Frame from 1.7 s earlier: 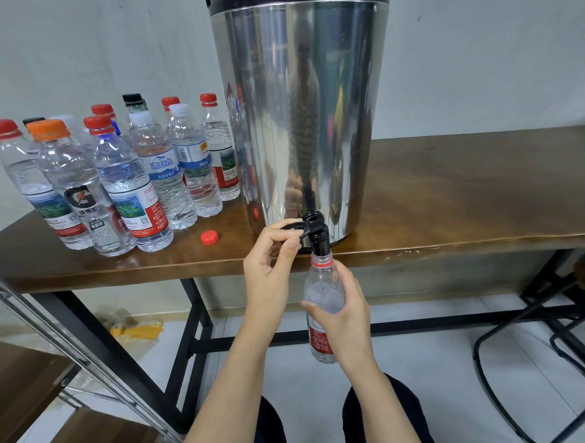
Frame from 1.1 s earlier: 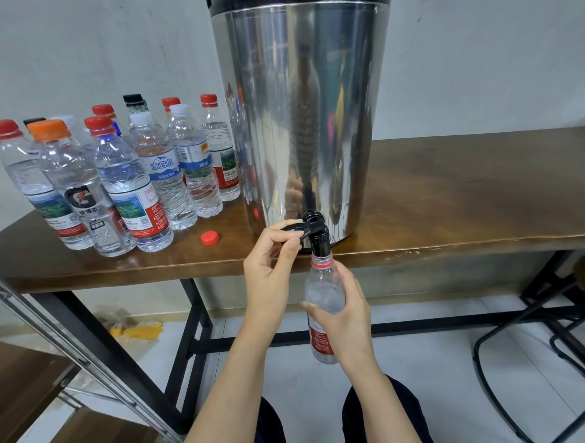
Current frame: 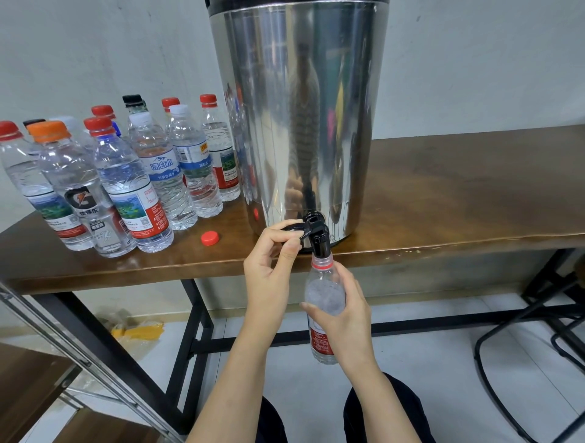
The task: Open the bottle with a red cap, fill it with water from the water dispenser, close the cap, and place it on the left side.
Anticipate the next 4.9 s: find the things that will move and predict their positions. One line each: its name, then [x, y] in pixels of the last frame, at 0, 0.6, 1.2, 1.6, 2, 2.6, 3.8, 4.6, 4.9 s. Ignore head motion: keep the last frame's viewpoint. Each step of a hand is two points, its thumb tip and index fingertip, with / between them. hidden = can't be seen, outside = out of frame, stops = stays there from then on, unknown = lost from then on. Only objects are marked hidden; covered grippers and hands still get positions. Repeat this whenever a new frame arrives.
red-label water bottle: [324, 309] [324, 307] [324, 307] [324, 307] [324, 308] [324, 306] [325, 306] [315, 321] [285, 302]
black dispenser tap lever: [301, 228] [302, 228] [301, 228] [301, 227] [299, 229] [300, 228] [311, 217] [320, 204] [320, 204]
left hand: [296, 235]/[304, 233] [296, 235]/[303, 233] [298, 234]/[303, 233] [297, 235]/[303, 233] [301, 238]/[305, 232] [298, 241]/[300, 232] [307, 223]/[308, 219] [222, 222]/[226, 211] [222, 241]/[232, 228]
right hand: [298, 304]/[329, 260] [299, 302]/[328, 259] [299, 303]/[328, 258] [299, 302]/[327, 258] [299, 301]/[327, 258] [300, 302]/[328, 258] [300, 302]/[327, 259] [289, 319]/[314, 275] [256, 302]/[283, 248]

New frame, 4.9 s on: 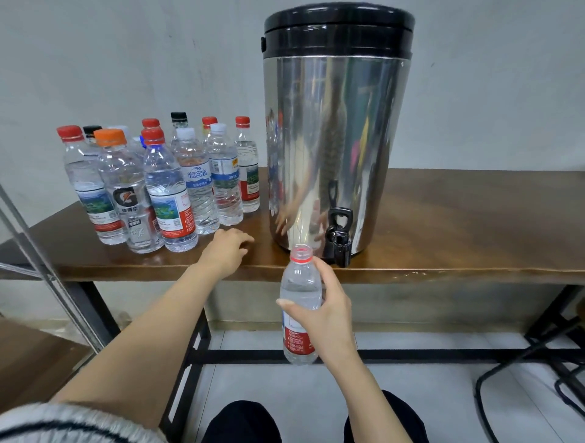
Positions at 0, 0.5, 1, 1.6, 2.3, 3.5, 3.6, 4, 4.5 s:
red-label water bottle: [301, 306] [251, 211] [223, 204] [221, 202] [222, 203] [223, 199] [221, 194] [221, 194] [215, 193]
red bottle cap: hidden [203, 164] [199, 130] [215, 137] [216, 139] [219, 138] [219, 135] [219, 135] [204, 136]
left hand: [242, 247]/[251, 237] [210, 164]/[210, 155] [204, 133]/[202, 121] [216, 134]/[219, 122] [216, 126]/[224, 128] [212, 151]/[208, 131] [203, 164]/[197, 145] [169, 158]/[152, 123] [183, 176]/[158, 126]
right hand: [275, 303]/[303, 256] [225, 199]/[254, 156] [196, 188]/[226, 151] [198, 189]/[227, 152] [198, 189]/[227, 153] [211, 213]/[243, 162] [212, 210]/[243, 161] [196, 189]/[233, 133] [193, 177]/[197, 122]

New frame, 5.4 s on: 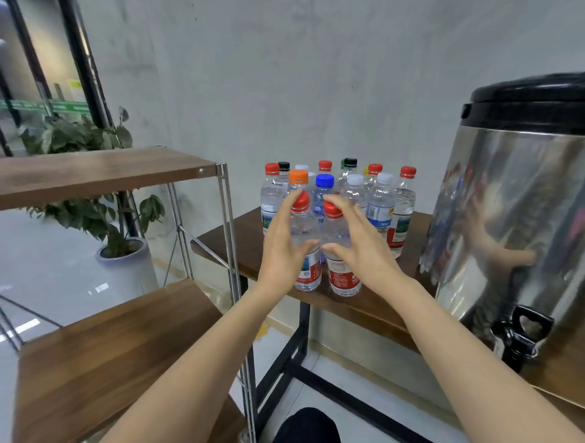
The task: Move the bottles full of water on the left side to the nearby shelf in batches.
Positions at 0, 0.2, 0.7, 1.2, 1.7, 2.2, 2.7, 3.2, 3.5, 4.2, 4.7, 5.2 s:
red-label water bottle: [340, 250] [311, 265] [168, 300] [102, 299] [89, 294] [74, 294] stops
red bottle cap: [333, 207] [305, 215] [151, 251] [86, 255] [75, 253] [59, 253] stops
red-capped water bottle with landscape label: [304, 242] [274, 266] [115, 308] [61, 308] [43, 304] [34, 304] [34, 311] stops
orange-capped Gatorade bottle: [298, 187] [298, 187] [298, 187] [298, 187] [298, 187] [298, 187] [298, 187] [298, 187] [298, 187] [303, 211] [309, 212] [279, 237]
white-capped water bottle with blue label: [355, 203] [355, 203] [355, 203] [355, 203] [355, 203] [355, 203] [355, 203] [355, 203] [355, 203] [346, 220] [340, 221] [316, 244]
left hand: [320, 238]/[299, 191] [292, 258]/[268, 201] [150, 289]/[117, 245] [79, 288]/[36, 256] [50, 293]/[11, 258] [37, 291]/[2, 256] [48, 288]/[2, 254] [142, 285]/[139, 260] [242, 244]/[239, 222] [318, 198]/[301, 169] [322, 219]/[310, 174] [294, 248]/[277, 193]
right hand: [320, 244]/[325, 193] [290, 259]/[295, 202] [142, 295]/[137, 238] [68, 293]/[79, 251] [65, 290]/[71, 249] [49, 288]/[57, 248] [59, 292]/[56, 244] [159, 287]/[149, 258] [266, 241]/[264, 212] [333, 204]/[357, 169] [324, 221]/[336, 179] [297, 249]/[308, 198]

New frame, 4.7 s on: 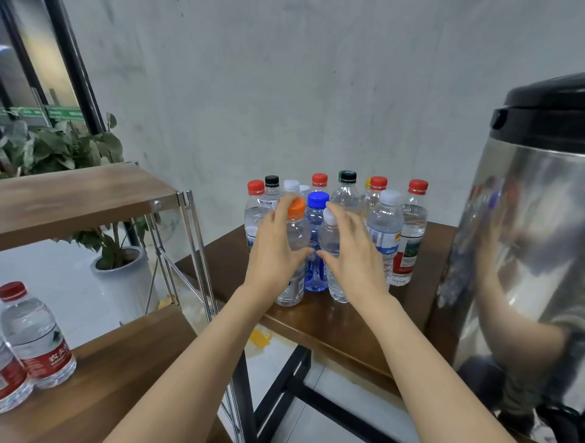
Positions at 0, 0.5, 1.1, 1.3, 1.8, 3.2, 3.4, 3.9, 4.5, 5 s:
orange-capped Gatorade bottle: [292, 253] [250, 293] [78, 376] [70, 372] [97, 328] [97, 305] stops
white-capped water bottle with blue label: [335, 256] [303, 292] [146, 362] [135, 350] [141, 314] [131, 294] stops
red-capped water bottle with landscape label: [255, 216] [255, 216] [255, 216] [255, 216] [255, 216] [255, 216] [255, 216] [255, 216] [255, 216] [264, 234]
left hand: [314, 249]/[297, 196] [276, 296]/[251, 230] [111, 362]/[67, 298] [104, 350]/[60, 301] [116, 312]/[78, 280] [106, 294]/[75, 261] [96, 301]/[75, 269] [122, 324]/[125, 300] [270, 218]/[271, 195] [277, 206]/[256, 173]
right hand: [316, 251]/[329, 202] [281, 295]/[291, 235] [111, 368]/[117, 295] [107, 351]/[110, 292] [123, 297]/[118, 274] [118, 298]/[117, 252] [117, 303]/[108, 256] [144, 335]/[132, 303] [307, 219]/[310, 188] [302, 219]/[319, 182]

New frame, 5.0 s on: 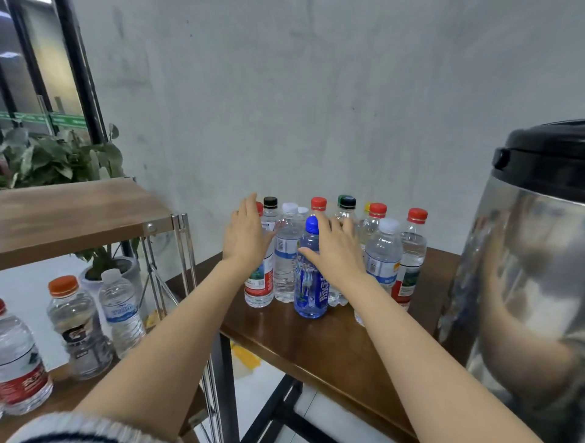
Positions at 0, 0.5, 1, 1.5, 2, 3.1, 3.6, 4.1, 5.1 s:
red-capped water bottle with landscape label: [260, 258] [262, 261] [264, 276] [173, 371] outside outside outside outside outside
blue drink bottle with blue cap: [312, 269] [309, 271] [303, 285] [234, 353] [84, 396] [5, 398] outside outside outside
left hand: [275, 228]/[255, 195] [278, 251]/[263, 207] [281, 279]/[268, 229] [202, 361]/[168, 290] [17, 404]/outside outside outside outside [261, 271]/[268, 247]
right hand: [300, 243]/[318, 206] [294, 258]/[312, 218] [286, 283]/[298, 238] [208, 347]/[220, 285] [50, 396]/[63, 328] outside outside outside [284, 254]/[285, 225]

